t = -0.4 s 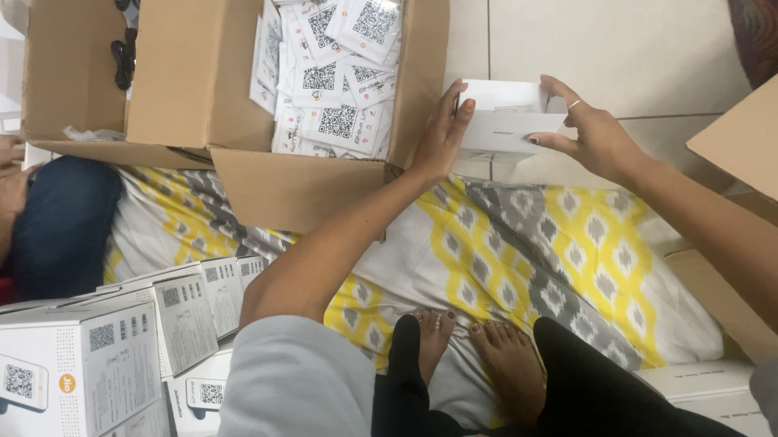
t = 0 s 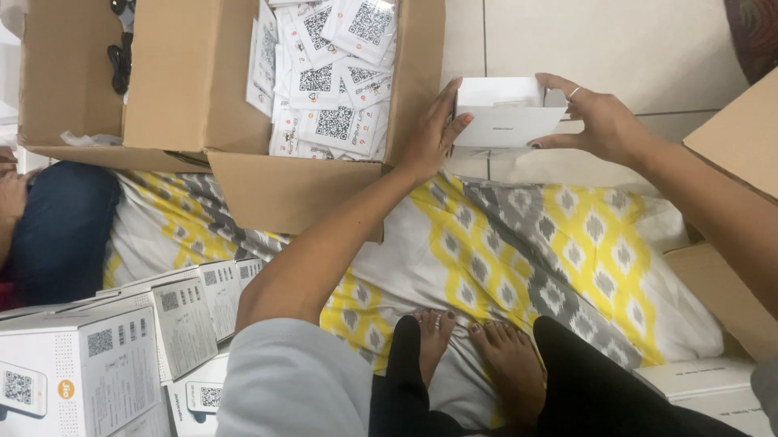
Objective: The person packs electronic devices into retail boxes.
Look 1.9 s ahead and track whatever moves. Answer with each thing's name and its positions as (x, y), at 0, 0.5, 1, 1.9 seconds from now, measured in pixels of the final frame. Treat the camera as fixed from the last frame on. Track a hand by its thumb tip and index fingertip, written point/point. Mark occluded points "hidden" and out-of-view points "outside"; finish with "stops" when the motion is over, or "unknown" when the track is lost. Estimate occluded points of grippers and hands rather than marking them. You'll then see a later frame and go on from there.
left hand: (470, 116)/(457, 77) (476, 124)/(456, 71) (466, 98)/(457, 75) (485, 155)/(483, 85)
right hand: (541, 148)/(541, 75) (542, 150)/(543, 88) (538, 127)/(546, 85) (536, 105)/(537, 81)

